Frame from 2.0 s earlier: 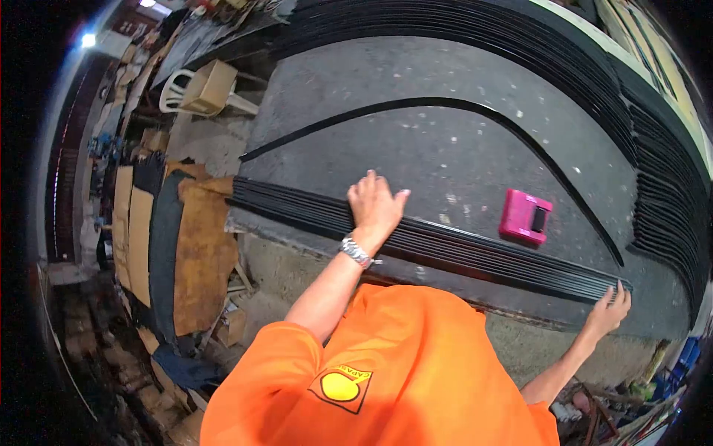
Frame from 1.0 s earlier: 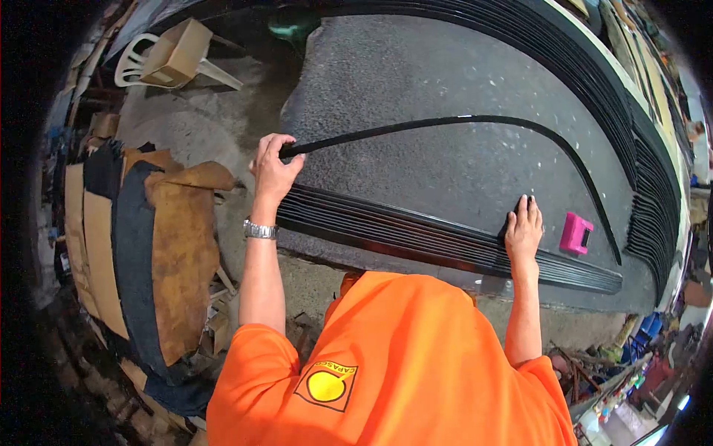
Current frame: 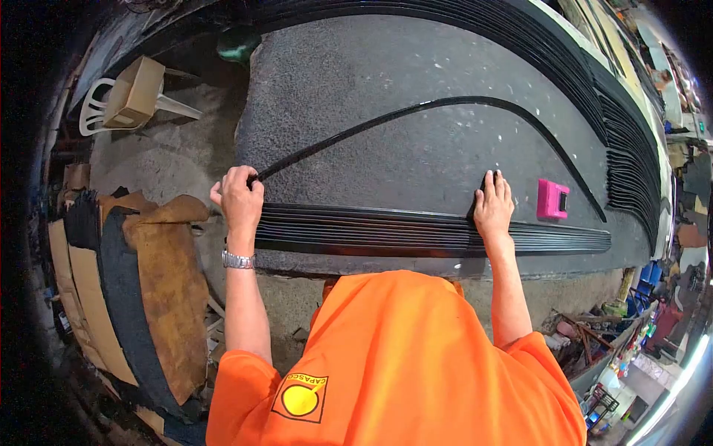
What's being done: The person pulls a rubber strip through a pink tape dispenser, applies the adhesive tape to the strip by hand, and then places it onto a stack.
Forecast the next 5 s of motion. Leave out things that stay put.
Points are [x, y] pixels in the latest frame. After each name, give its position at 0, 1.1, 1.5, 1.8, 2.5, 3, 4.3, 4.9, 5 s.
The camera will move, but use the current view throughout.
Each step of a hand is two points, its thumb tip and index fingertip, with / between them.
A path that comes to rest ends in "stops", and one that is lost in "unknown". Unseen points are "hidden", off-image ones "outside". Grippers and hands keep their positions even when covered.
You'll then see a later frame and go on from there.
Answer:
black rubber strip: [457, 100] [407, 107] [457, 99] [493, 102] [538, 119] [540, 135] [556, 154] [534, 116] [528, 89]
left hand: [255, 181]/[254, 173] [272, 183]/[272, 176] [276, 183]/[273, 173] [278, 176]/[274, 160] [338, 142]/[334, 125] [308, 100]/[305, 84] [274, 72]/[274, 51] [310, 50]/[313, 40] [320, 45]/[319, 34]
right hand: [480, 192]/[491, 172] [441, 191]/[447, 170] [432, 196]/[437, 179] [455, 190]/[467, 171] [589, 206]/[603, 188] [603, 195]/[608, 179] [634, 217]/[645, 202] [618, 180]/[620, 160] [612, 166]/[612, 148]

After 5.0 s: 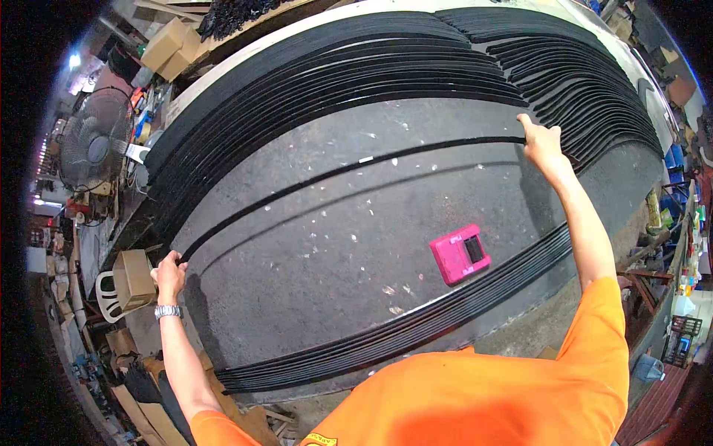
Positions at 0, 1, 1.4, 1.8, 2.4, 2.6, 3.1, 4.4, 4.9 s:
black rubber strip: [340, 171] [346, 108] [346, 108] [353, 106] [309, 119] [298, 123] [273, 139] hidden hidden
left hand: [184, 266]/[179, 259] [197, 223]/[192, 204] [195, 224]/[189, 200] [189, 233]/[183, 209] [184, 229]/[178, 207] [182, 225]/[174, 207] [227, 258]/[207, 253] unknown
right hand: [533, 141]/[520, 117] [498, 111]/[491, 93] [492, 104]/[489, 88] [507, 121]/[515, 119] [508, 126]/[517, 118] [508, 132]/[515, 123] [484, 170]/[483, 153] unknown

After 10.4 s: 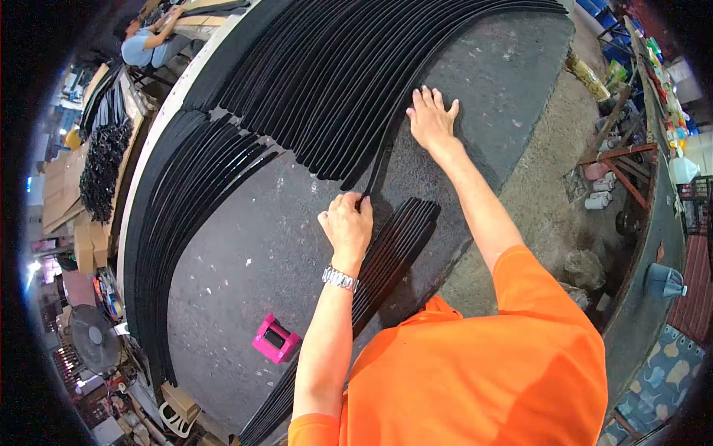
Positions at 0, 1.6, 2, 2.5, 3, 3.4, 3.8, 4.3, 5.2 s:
bundle of straight black rubber strips: [362, 299] [362, 299] [362, 299] [318, 311] [335, 293] [335, 294] [338, 293] [332, 289] [325, 299]
black rubber strip: [423, 69] hidden hidden hidden [438, 62] [438, 62] [438, 62] hidden hidden

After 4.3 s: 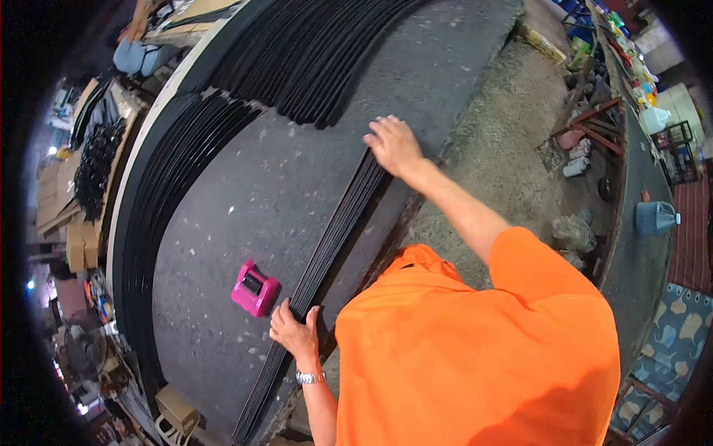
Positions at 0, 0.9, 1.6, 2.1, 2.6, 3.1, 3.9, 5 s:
bundle of straight black rubber strips: [317, 265] [311, 274] [308, 315] [321, 320] [311, 310] [311, 303] [315, 300] [311, 276]
left hand: [313, 311]/[284, 303] [314, 306]/[283, 297] [340, 298]/[310, 295] [336, 294]/[296, 285] [311, 343]/[285, 333] [254, 408]/[236, 404] [256, 418]/[235, 413] [261, 419]/[240, 417]
right hand: [366, 140]/[374, 126] [390, 176]/[386, 154] [371, 177]/[363, 162] [354, 216]/[339, 198] [327, 280]/[310, 260] [300, 309]/[288, 292] [294, 311]/[286, 293] [293, 319]/[284, 306]

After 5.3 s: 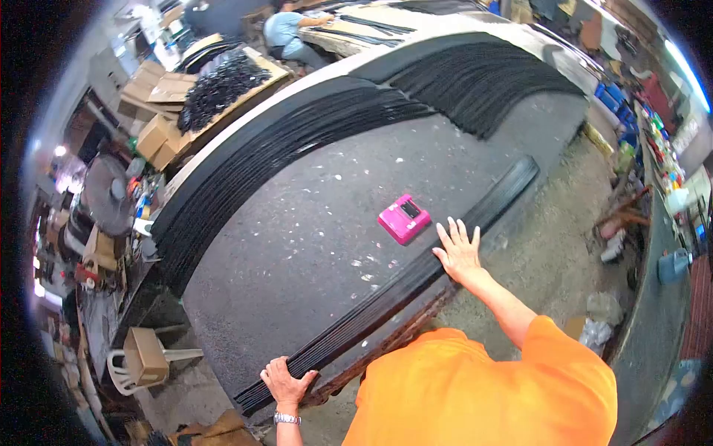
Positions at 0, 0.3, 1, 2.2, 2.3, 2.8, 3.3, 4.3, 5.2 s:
black rubber strip: hidden hidden hidden hidden hidden [489, 221] [483, 225] [496, 186] [397, 273]
left hand: [316, 372]/[287, 360] [315, 373]/[288, 355] [403, 303]/[383, 281] unknown
right hand: [437, 251]/[440, 228] [438, 288]/[446, 279] [426, 288]/[436, 280] [535, 169]/[539, 159] [536, 169]/[540, 159] [537, 172]/[540, 163] [536, 172]/[536, 164] [550, 131]/[549, 126] [500, 197]/[497, 191]

